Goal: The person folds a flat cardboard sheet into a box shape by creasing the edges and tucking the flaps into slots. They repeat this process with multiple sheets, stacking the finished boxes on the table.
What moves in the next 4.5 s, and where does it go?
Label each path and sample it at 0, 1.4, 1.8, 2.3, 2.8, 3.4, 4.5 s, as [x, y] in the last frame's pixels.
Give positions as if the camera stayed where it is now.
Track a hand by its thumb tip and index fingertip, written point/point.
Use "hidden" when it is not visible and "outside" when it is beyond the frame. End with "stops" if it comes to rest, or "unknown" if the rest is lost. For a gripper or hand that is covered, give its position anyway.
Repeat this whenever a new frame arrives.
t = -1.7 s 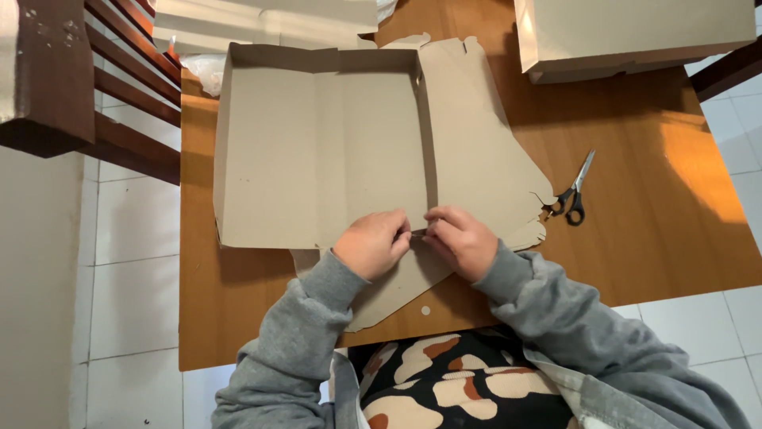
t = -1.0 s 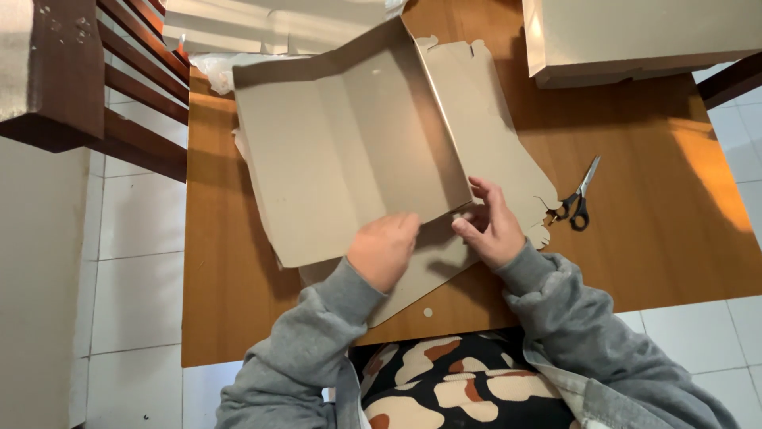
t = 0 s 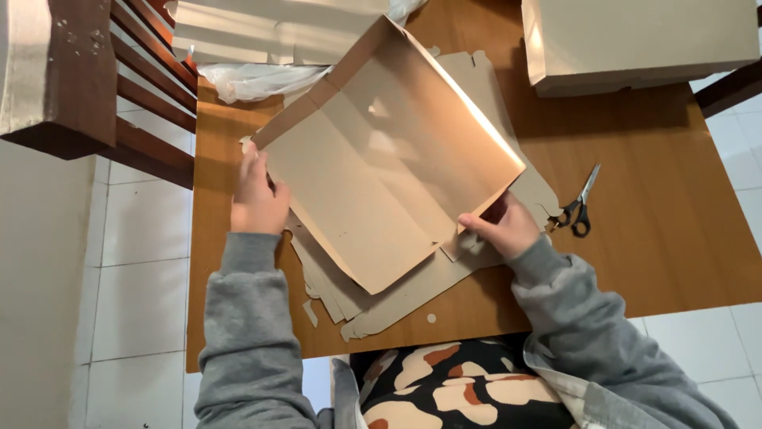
brown cardboard box with hinged lid: [383, 161] [394, 224] [395, 229] [403, 232] [421, 289] [417, 238] [419, 253]
left hand: [280, 182]/[263, 155] [284, 203]/[286, 212] [292, 208]/[289, 212] [300, 250]/[294, 230] [297, 297]/[301, 267] [299, 238]/[311, 210] [339, 340]/[333, 280]
right hand: [454, 226]/[477, 194] [494, 230]/[501, 193] [498, 220]/[485, 209] [511, 208]/[518, 195] [525, 245]/[505, 233] [520, 205]/[501, 182] [529, 279]/[521, 235]

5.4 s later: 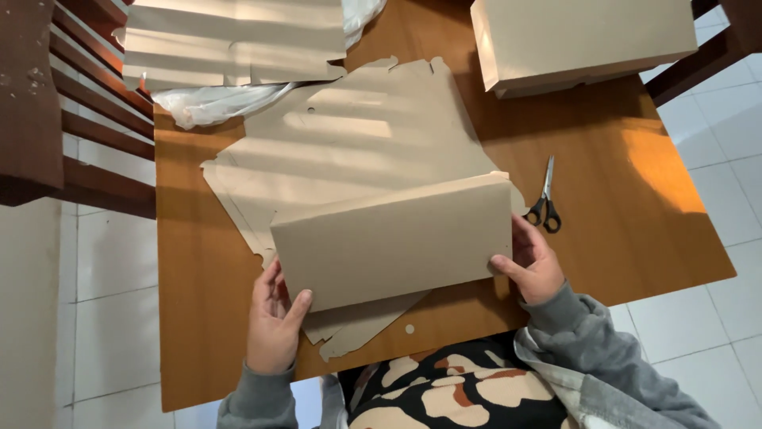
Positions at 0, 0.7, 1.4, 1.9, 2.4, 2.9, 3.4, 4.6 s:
brown cardboard box with hinged lid: [395, 244] [483, 147] [606, 16] [573, 33] stops
flat die-cut cardboard sheet: [355, 173] [355, 173] [361, 188] [348, 193] [318, 228] [294, 239] [326, 248] [337, 214]
left hand: [306, 298]/[280, 260] [399, 238]/[354, 198] [405, 317]/[393, 259] [377, 302]/[375, 284] [232, 272]/[248, 251] [234, 297]/[251, 280] [309, 320]/[309, 322] [265, 266]/[244, 239]
right hand: [495, 264]/[508, 214] [447, 217]/[448, 232] [572, 86]/[579, 75] [438, 271]/[424, 228] [436, 267]/[415, 257] [437, 247]/[423, 233] [483, 265]/[462, 247] [455, 172]/[473, 168]

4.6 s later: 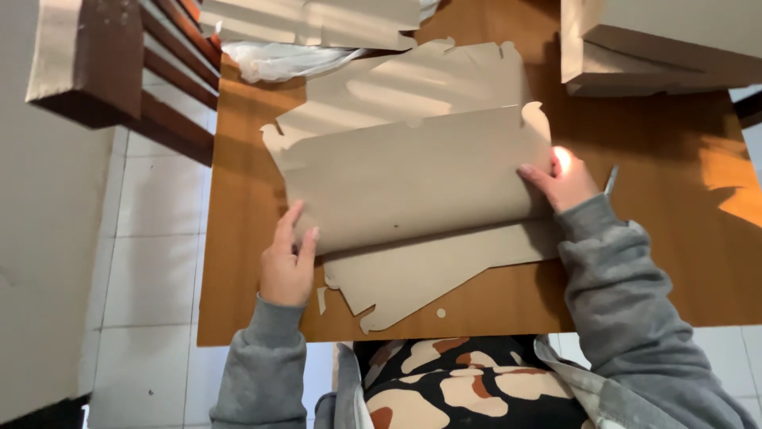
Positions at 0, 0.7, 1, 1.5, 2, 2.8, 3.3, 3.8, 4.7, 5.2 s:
flat die-cut cardboard sheet: [417, 185] [429, 189] [431, 192] [429, 196] [431, 194] [425, 191] [400, 200] [392, 184] [341, 171] [340, 171]
left hand: [315, 229]/[299, 199] [396, 233]/[386, 191] [393, 233]/[382, 194] [391, 239]/[368, 191] [396, 256]/[369, 193] [359, 251]/[343, 202] [436, 258]/[427, 212] [431, 236]/[420, 207] [433, 240]/[422, 198] [428, 243]/[424, 200]
right hand: [516, 168]/[535, 167] [533, 171]/[554, 176] [531, 170]/[555, 178] [532, 177]/[556, 174] [396, 298]/[397, 232] [509, 257]/[545, 201] [530, 229]/[550, 204] [524, 178]/[526, 168] [458, 186]/[460, 176] [445, 186]/[451, 192]

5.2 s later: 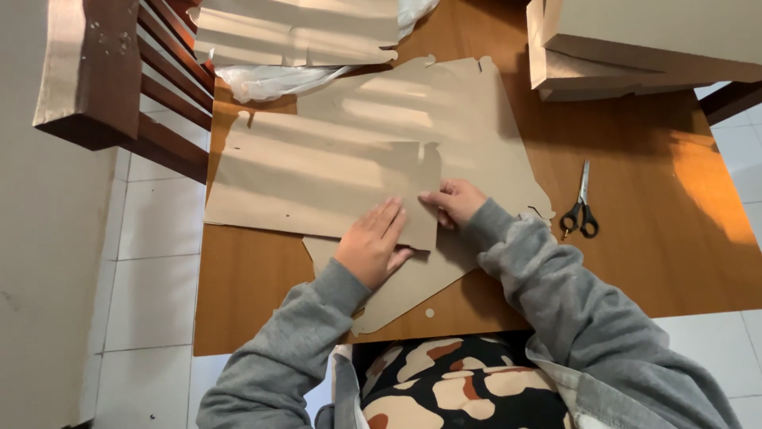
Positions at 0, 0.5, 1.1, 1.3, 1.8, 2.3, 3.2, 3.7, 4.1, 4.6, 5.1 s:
flat die-cut cardboard sheet: [324, 187] [435, 177] [437, 191] [431, 181] [424, 181] [418, 183] [404, 173] [400, 170] [396, 170] [394, 173] [410, 171]
left hand: [411, 252]/[404, 210] [399, 240]/[424, 213] [326, 226]/[340, 188] [301, 217]/[278, 196] [346, 258]/[345, 210] [319, 254]/[349, 232] [349, 229]/[341, 197] [350, 232]/[335, 196] [354, 236]/[335, 196] [356, 238]/[333, 196] [356, 242]/[332, 196]
right hand: [427, 196]/[433, 202] [480, 170]/[490, 146] [485, 199]/[488, 184] [435, 230]/[437, 222] [429, 294]/[419, 281] [517, 233]/[506, 225] [420, 149]/[440, 142] [410, 143]/[428, 136] [408, 142]/[425, 136] [390, 152]/[393, 130] [391, 288]/[393, 221]

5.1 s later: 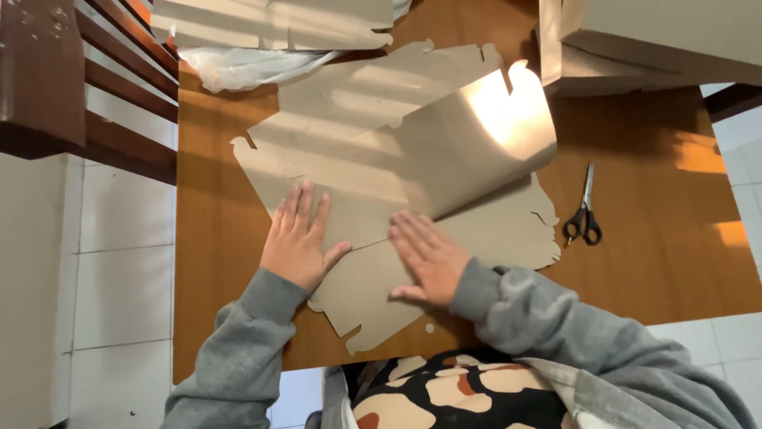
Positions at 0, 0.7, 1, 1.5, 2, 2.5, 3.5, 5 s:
flat die-cut cardboard sheet: [411, 173] [408, 170] [408, 167] [410, 166] [407, 164] [404, 192] [410, 164] [376, 152]
left hand: [352, 249]/[325, 198] [348, 248]/[324, 197] [346, 247]/[323, 198] [341, 247]/[320, 199] [341, 251]/[309, 193] [345, 234]/[276, 188] [396, 268]/[366, 268] [414, 244]/[399, 242]
right hand: [389, 298]/[392, 227] [483, 234]/[520, 179] [494, 226]/[533, 176] [494, 223]/[539, 177] [512, 180]/[552, 139] [526, 203]/[531, 193] [432, 255]/[455, 251] [483, 261]/[487, 233]

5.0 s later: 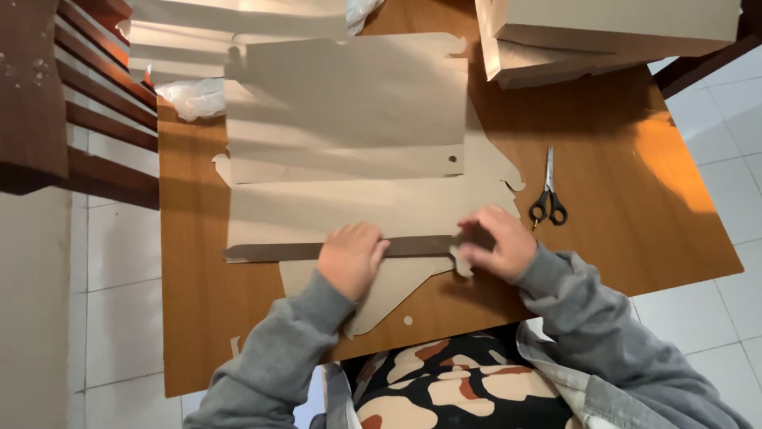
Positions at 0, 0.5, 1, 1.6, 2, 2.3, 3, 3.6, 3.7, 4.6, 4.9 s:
flat die-cut cardboard sheet: [345, 161] [330, 168] [346, 173] [407, 199] [411, 187] [412, 183] [405, 185] [396, 180] [396, 182] [358, 186] [352, 184]
left hand: [390, 244]/[377, 244] [383, 240]/[363, 247] [383, 256]/[350, 265] [351, 240]/[332, 238] [371, 324]/[359, 293] [368, 289]/[351, 295] [350, 281]/[319, 276] [385, 254]/[360, 267] [383, 256]/[357, 270] [324, 256]/[294, 263] [400, 304]/[386, 272]
right hand: [457, 253]/[458, 226] [438, 246]/[442, 232] [468, 221]/[458, 202] [392, 303]/[385, 290] [391, 293]/[395, 273] [400, 278]/[411, 272] [409, 258]/[423, 246] [423, 285]/[424, 266] [418, 279]/[427, 272] [456, 280]/[447, 257] [440, 281]/[445, 266]

